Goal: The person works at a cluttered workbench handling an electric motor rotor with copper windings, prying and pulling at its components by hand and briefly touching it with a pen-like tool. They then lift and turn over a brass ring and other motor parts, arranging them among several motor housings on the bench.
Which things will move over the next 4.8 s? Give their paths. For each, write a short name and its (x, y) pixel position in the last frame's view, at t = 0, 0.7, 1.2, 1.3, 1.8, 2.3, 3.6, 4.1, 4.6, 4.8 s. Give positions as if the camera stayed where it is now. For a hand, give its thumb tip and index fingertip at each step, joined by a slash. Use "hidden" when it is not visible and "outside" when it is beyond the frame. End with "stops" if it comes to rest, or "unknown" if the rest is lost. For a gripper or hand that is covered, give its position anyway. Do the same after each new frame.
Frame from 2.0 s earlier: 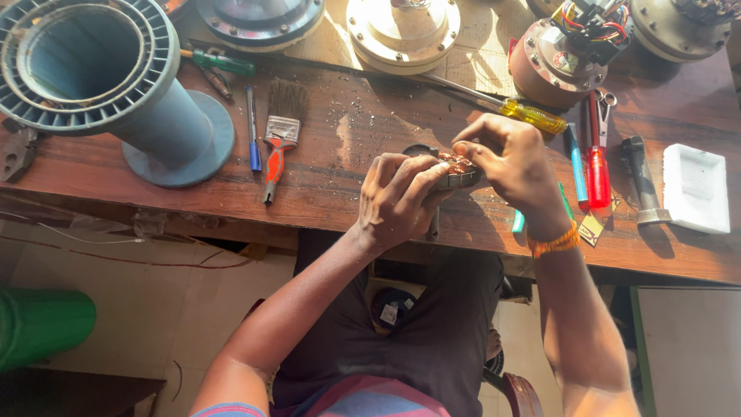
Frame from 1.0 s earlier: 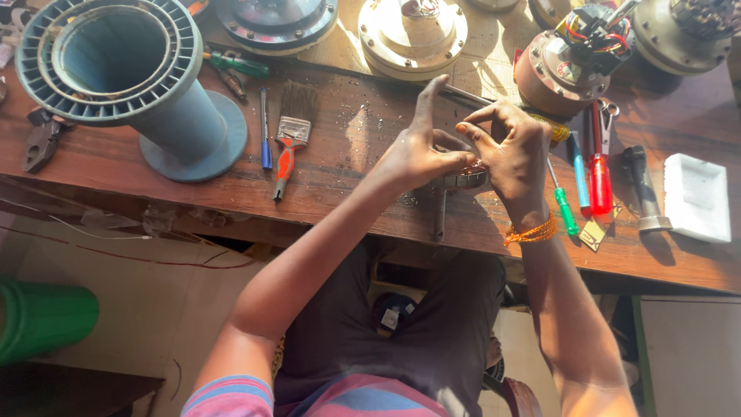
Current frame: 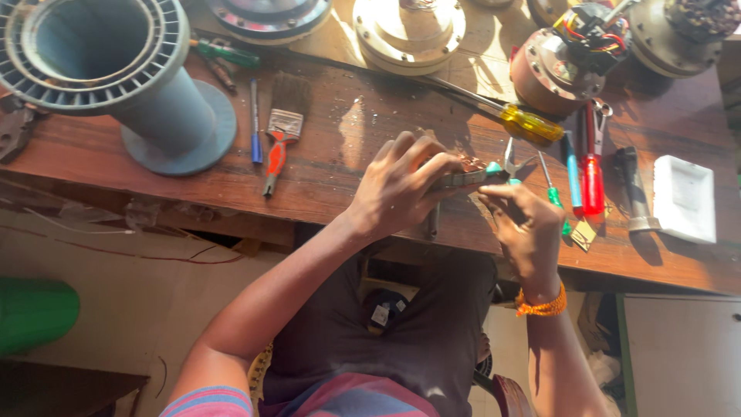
left hand: (454, 194)/(460, 162) (461, 143)/(439, 82) (444, 160)/(457, 131) (443, 172)/(453, 139) (451, 194)/(461, 149) (448, 196)/(451, 141) (447, 201)/(462, 161) (442, 195)/(453, 166) (457, 147)/(433, 84) (441, 161)/(440, 94)
right hand: (485, 202)/(486, 188) (463, 139)/(471, 133) (443, 195)/(451, 186) (439, 201)/(447, 193) (482, 203)/(484, 198) (462, 157)/(467, 148) (474, 212)/(477, 209) (470, 167)/(473, 157) (448, 135)/(459, 128) (449, 163)/(459, 154)

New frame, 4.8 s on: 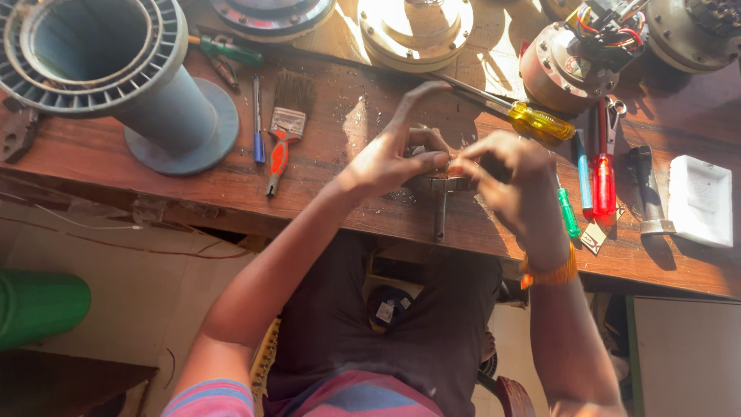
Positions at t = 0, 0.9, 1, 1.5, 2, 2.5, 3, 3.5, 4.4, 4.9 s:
left hand: (446, 162)/(445, 92) (452, 200)/(460, 169) (448, 199)/(459, 168) (461, 167)/(435, 85) (448, 169)/(467, 105) (448, 209)/(472, 150) (455, 198)/(457, 172) (461, 162)/(440, 93) (449, 200)/(458, 146) (451, 200)/(461, 170)
right hand: (454, 164)/(464, 155) (484, 200)/(486, 187) (478, 190)/(480, 178) (454, 150)/(466, 139) (457, 172)/(469, 162) (449, 210)/(460, 211) (479, 189)/(486, 182) (461, 144)/(466, 132) (449, 212)/(457, 207) (487, 197)/(496, 191)

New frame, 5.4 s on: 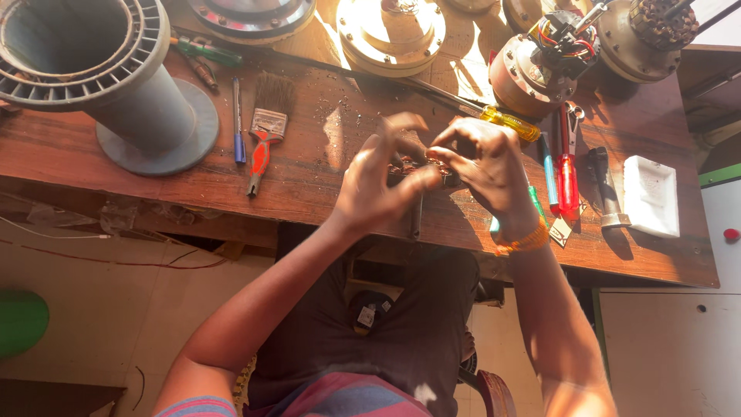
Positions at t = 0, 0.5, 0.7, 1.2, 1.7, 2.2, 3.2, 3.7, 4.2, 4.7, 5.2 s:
copper-wound motor rotor with shaft: (424, 174) (427, 172) (426, 170) (434, 176) (434, 175) (434, 169) (413, 164) (419, 161) (421, 163) (421, 165) (435, 169)
left hand: (435, 176)/(420, 120) (430, 150)/(415, 86) (422, 163)/(435, 125) (433, 200)/(443, 162) (436, 193)/(436, 166) (441, 158)/(413, 95) (408, 158)/(422, 83) (400, 154)/(424, 109) (399, 157)/(423, 93) (412, 164)/(434, 125) (424, 187)/(433, 159)
right hand: (434, 151)/(439, 143) (439, 139)/(446, 134) (426, 187)/(436, 179) (445, 212)/(447, 209) (454, 168)/(458, 163) (433, 142)/(441, 132) (444, 174)/(449, 157) (580, 179)/(562, 170) (460, 203)/(448, 200) (420, 219)/(419, 211) (470, 199)/(471, 195)

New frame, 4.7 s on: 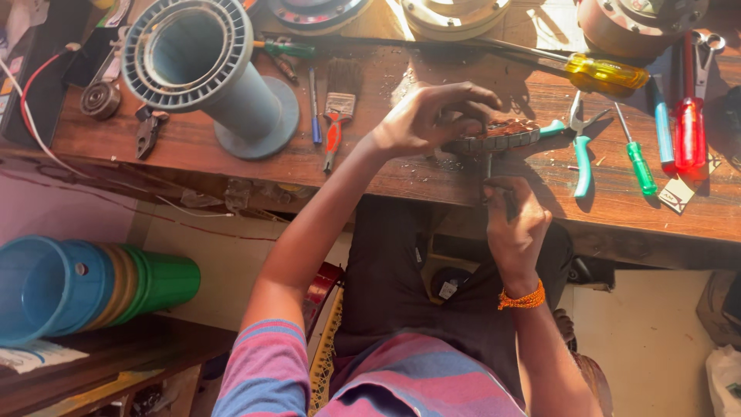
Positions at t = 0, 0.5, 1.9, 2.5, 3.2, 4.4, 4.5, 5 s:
copper-wound motor rotor with shaft: (491, 134) (505, 137) (496, 132) (505, 136) (496, 135) (505, 137) (503, 137) (497, 131)
left hand: (481, 134)/(504, 89) (495, 157)/(502, 127) (490, 128)/(510, 95) (498, 156)/(499, 127) (507, 109)/(480, 41) (503, 157)/(504, 125) (503, 157)/(503, 124) (499, 114)/(487, 39)
right hand: (494, 191)/(493, 183) (551, 167)/(553, 162) (490, 167)/(498, 162) (537, 161)/(540, 152) (508, 98)/(520, 85) (535, 132)/(538, 125) (523, 117)/(525, 111) (507, 97)/(523, 89)

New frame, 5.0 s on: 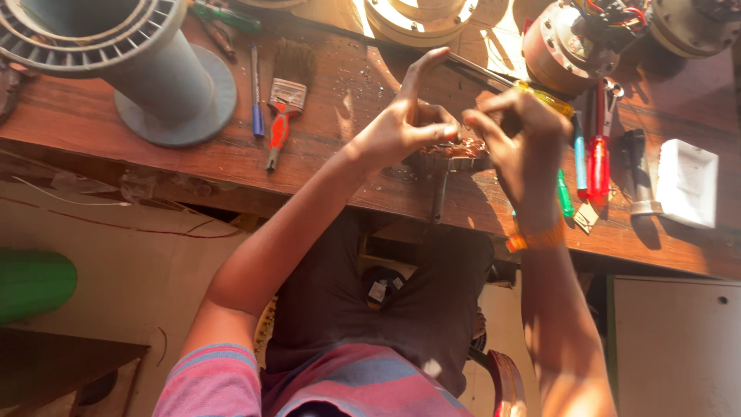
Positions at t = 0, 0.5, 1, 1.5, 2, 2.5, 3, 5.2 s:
left hand: (454, 134)/(446, 55) (447, 184)/(471, 134) (454, 175)/(462, 152) (455, 129)/(436, 59) (441, 147)/(468, 89) (445, 164)/(465, 126) (437, 189)/(457, 152) (325, 205)/(319, 202)
right hand: (464, 118)/(479, 113) (446, 193)/(453, 189) (492, 165)/(497, 162) (456, 119)/(470, 111) (459, 167)/(466, 159) (453, 190)/(460, 182) (449, 197)/(449, 194) outside

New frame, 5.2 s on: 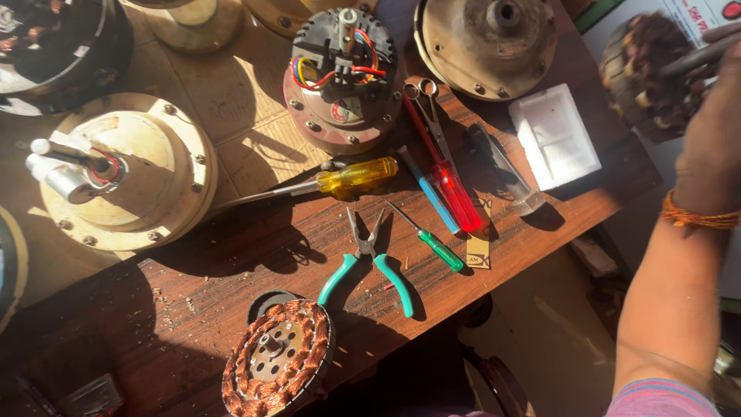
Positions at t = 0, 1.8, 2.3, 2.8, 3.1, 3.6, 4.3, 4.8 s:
dull dark-wound motor rotor with shaft: (654, 76) hidden (557, 145) stops
grey-beige motor housing cover: (489, 39) hidden hidden hidden outside stops
brass ring: hidden (463, 44) (463, 44) (463, 44) (475, 13) (595, 102) (315, 301) (315, 258)

